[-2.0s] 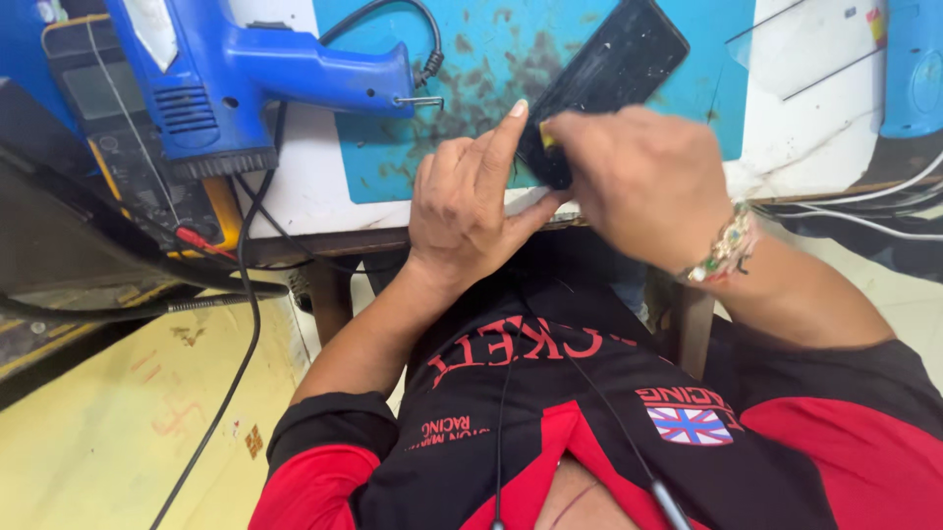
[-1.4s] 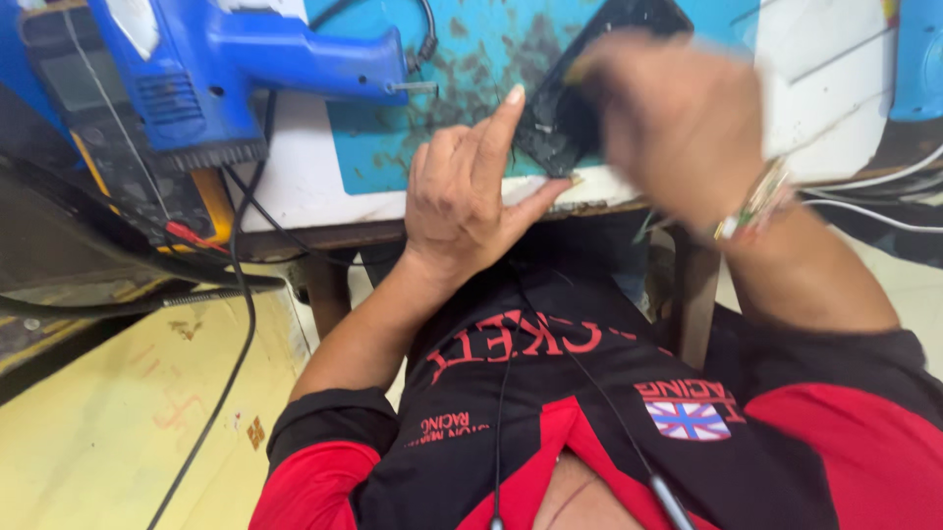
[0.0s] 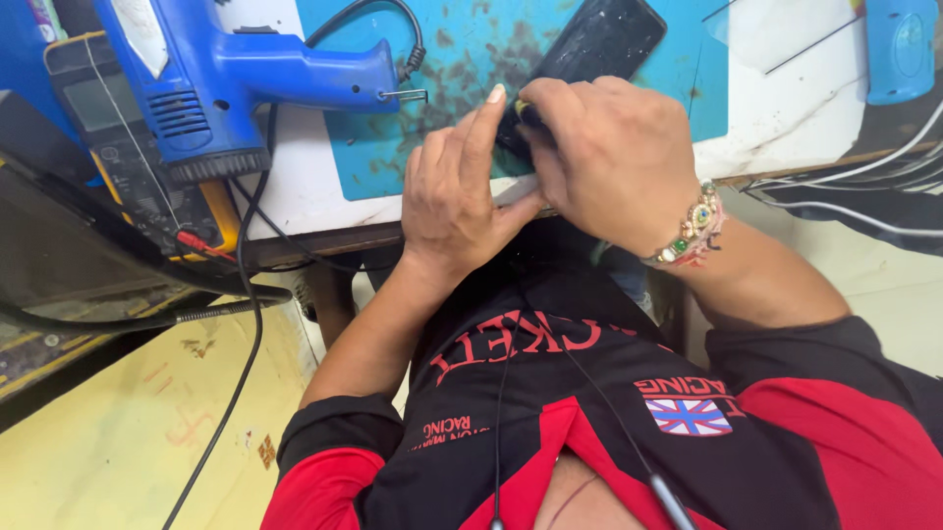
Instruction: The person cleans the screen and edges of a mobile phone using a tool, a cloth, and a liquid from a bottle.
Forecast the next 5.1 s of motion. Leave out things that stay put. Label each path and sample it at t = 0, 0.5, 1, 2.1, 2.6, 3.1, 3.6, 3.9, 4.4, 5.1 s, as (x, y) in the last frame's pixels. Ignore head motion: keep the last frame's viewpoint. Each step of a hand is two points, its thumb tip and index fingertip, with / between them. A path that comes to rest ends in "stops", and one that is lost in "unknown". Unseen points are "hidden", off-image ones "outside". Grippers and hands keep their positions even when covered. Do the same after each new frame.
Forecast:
black mobile phone: (584, 66) (575, 79) (575, 79) (575, 79) (575, 79) (575, 79) (575, 79) (575, 79) (571, 80) (561, 75)
black and yellow ESD cleaning tool: (530, 118) (456, 124) (407, 106) (419, 109) (418, 109) (419, 109) (453, 130) (569, 157) (646, 86) (540, 91)
dark squeeze bottle with white needle cap: hidden hidden (683, 8) (628, 79) (655, 91) hidden hidden hidden hidden hidden
left hand: (548, 183)/(494, 96) (500, 169)/(435, 108) (468, 167)/(389, 104) (479, 175)/(398, 102) (481, 176)/(397, 102) (478, 175)/(397, 104) (503, 177)/(441, 114) (580, 217)/(535, 126) (543, 167)/(487, 68) (541, 166)/(475, 73)

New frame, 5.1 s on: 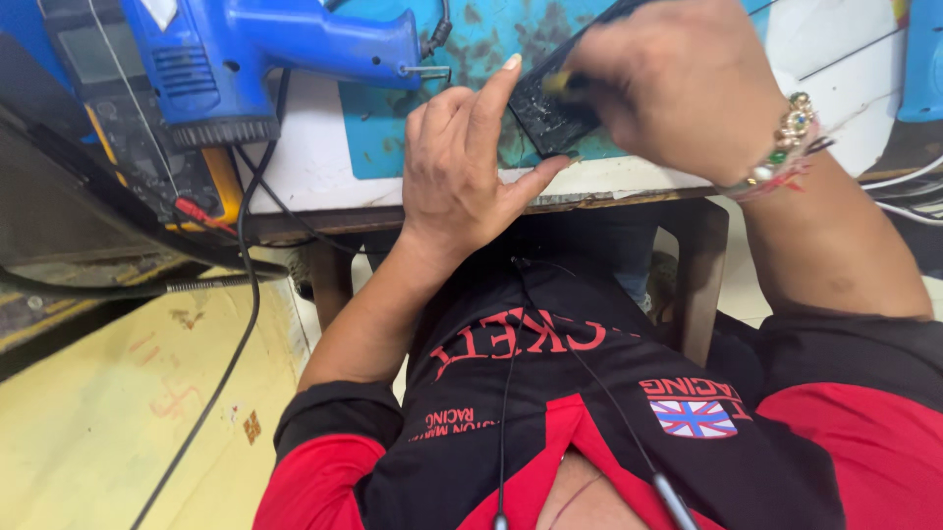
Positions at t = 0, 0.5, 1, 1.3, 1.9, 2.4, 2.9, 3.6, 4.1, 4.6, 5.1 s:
black mobile phone: (597, 71) (589, 79) (591, 73) (596, 73) (598, 77) (561, 117) (558, 122) (538, 130) (542, 118) stops
black and yellow ESD cleaning tool: (572, 85) (572, 79) (559, 103) (564, 111) (555, 121) (546, 99) (544, 96) (518, 106) (545, 94) stops
left hand: (564, 164)/(507, 62) (563, 163)/(507, 61) (562, 164)/(508, 60) (565, 166)/(509, 63) (567, 166)/(510, 61) (568, 169)/(508, 62) (567, 166)/(506, 57) (551, 166)/(467, 74) (525, 162)/(494, 51) (540, 171)/(495, 46) (544, 172)/(494, 41)
right hand: (594, 90)/(587, 75) (604, 83)/(584, 76) (589, 95)/(577, 85) (589, 104)/(582, 92) (584, 109)/(565, 102) (582, 110)/(565, 100) (580, 112)/(562, 99) (553, 108)/(545, 98) (573, 104)/(564, 94) (581, 98)/(566, 91) (580, 100)/(565, 94)

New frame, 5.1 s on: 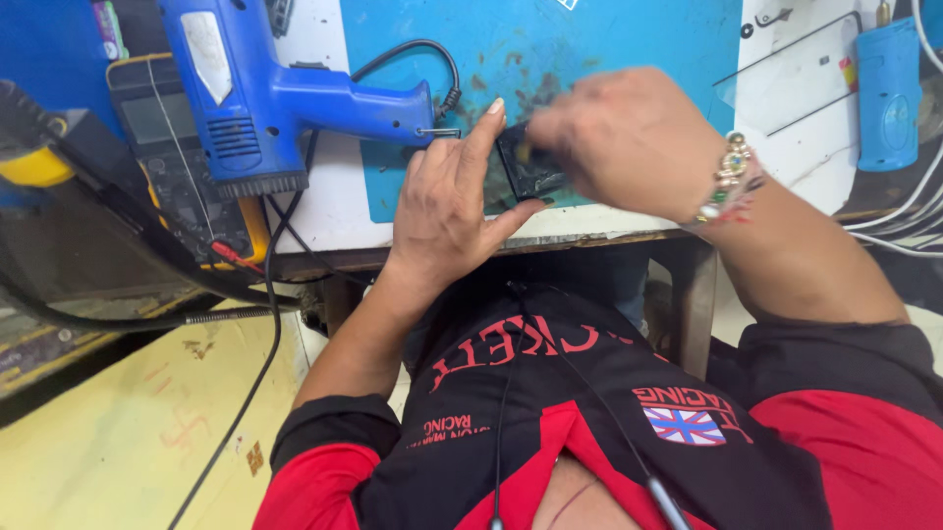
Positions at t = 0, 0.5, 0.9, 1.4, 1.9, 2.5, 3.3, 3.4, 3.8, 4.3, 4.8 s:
black mobile phone: (536, 162) (567, 128) (567, 128) (565, 132) (567, 132) (572, 130) (577, 133) (576, 127) (585, 119) (563, 140) (553, 141)
black and yellow ESD cleaning tool: (536, 153) (534, 176) (536, 181) (518, 161) (526, 174) (555, 182) (592, 171) (556, 182) (524, 155) (579, 113) (562, 125)
right hand: (568, 152)/(554, 146) (560, 166)/(558, 161) (560, 171)/(557, 165) (551, 171)/(547, 169) (565, 175)/(559, 172) (581, 179)/(570, 177) (620, 175)/(593, 171) (608, 181)/(583, 174) (555, 162)/(567, 148) (557, 129)/(583, 122) (569, 122)/(597, 120)

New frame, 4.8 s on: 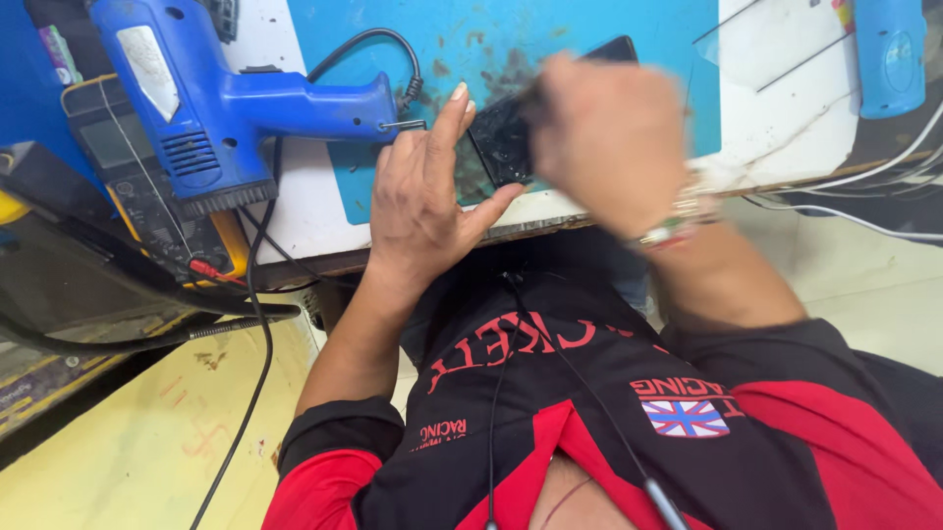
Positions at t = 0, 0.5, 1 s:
black mobile phone: (528, 125) (561, 95) (560, 94)
black and yellow ESD cleaning tool: (536, 106) (488, 127) (500, 133)
right hand: (544, 102)/(573, 97) (519, 125)/(542, 118) (511, 129)/(536, 125)

